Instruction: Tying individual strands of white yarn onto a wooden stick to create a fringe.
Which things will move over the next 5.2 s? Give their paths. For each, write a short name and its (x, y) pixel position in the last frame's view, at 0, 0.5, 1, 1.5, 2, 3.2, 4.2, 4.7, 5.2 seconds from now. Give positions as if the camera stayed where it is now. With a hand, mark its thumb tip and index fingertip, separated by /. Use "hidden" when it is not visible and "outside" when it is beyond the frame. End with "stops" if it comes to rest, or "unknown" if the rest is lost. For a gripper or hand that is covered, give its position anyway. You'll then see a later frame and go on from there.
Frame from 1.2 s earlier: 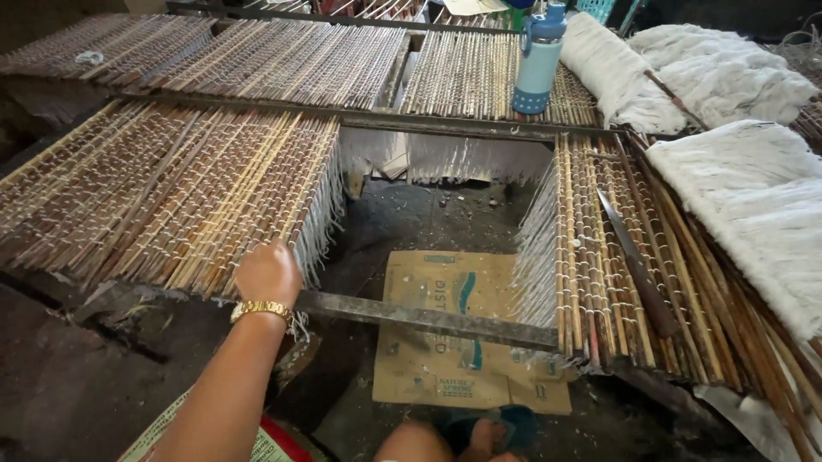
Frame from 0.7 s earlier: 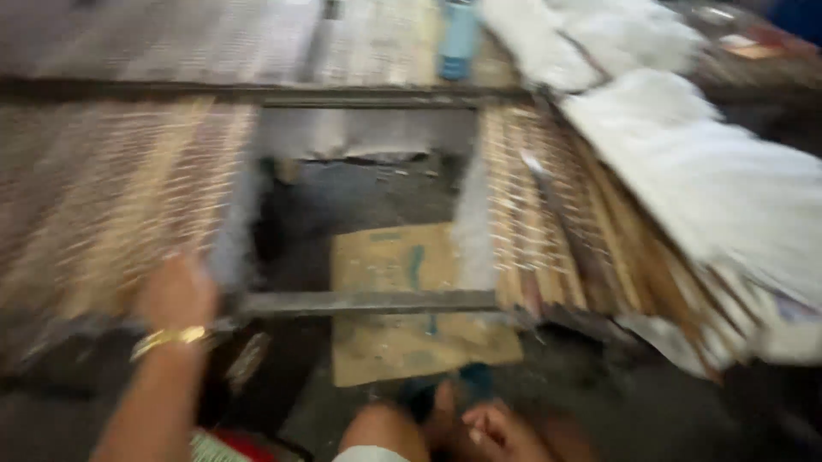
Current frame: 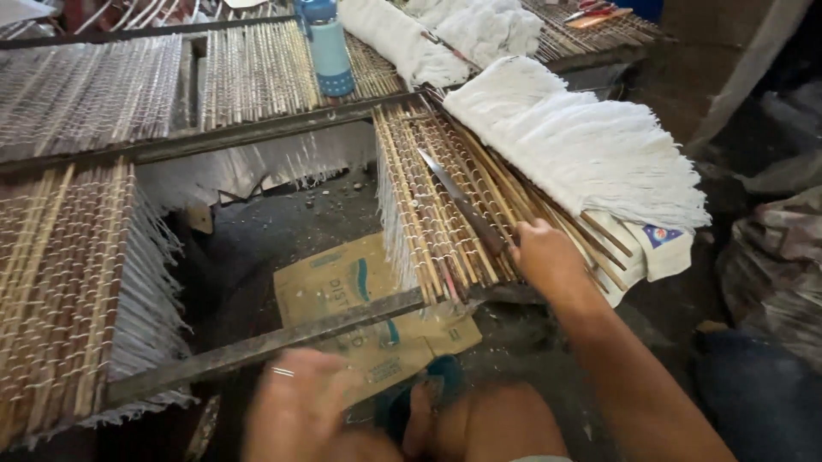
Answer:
long wooden stick: hidden hidden (480, 186) (686, 314) outside (610, 428) outside (365, 401) (361, 367)
right hand: (516, 249)/(521, 235) (505, 238)/(506, 215) (508, 249)/(508, 241) (616, 358)/(601, 339) outside (587, 427)/(580, 424) (605, 455)/(611, 441) (557, 428)/(558, 423) (483, 451)/(494, 461)

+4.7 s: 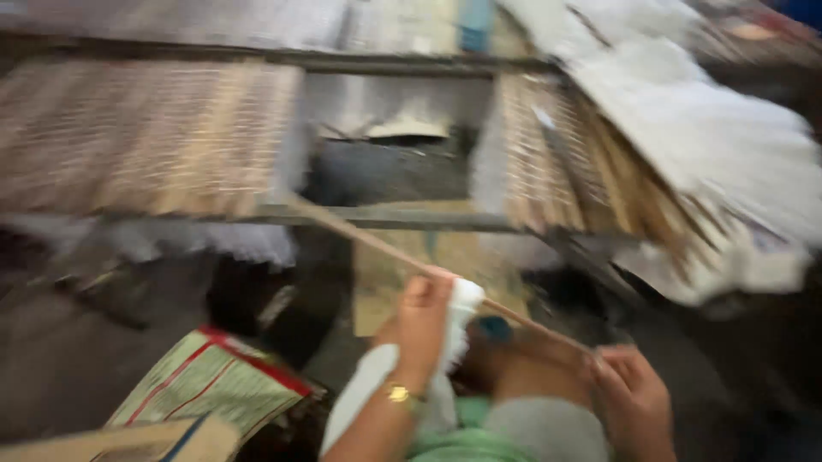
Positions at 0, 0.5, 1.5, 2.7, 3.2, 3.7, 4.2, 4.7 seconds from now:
long wooden stick: (443, 278) (446, 256) (491, 284) (441, 259) (449, 254) (439, 246) (441, 251) (435, 252)
small bundle of white yarn: (459, 321) (456, 303) (594, 356) (557, 328) (546, 344) (538, 342) (537, 337) (531, 331)
left hand: (447, 278)/(449, 282) (446, 260)/(460, 278) (365, 238)/(389, 231) (546, 321)/(537, 331) (540, 312)/(551, 314) (537, 313)/(545, 313) (529, 306)/(537, 309) (500, 287)/(511, 275)
right hand: (601, 362)/(602, 360) (520, 372)/(526, 386) (625, 329)/(614, 314) (583, 305)/(570, 309) (587, 298)/(568, 299) (562, 304)/(558, 301) (568, 305)/(561, 299) (552, 301)/(562, 303)

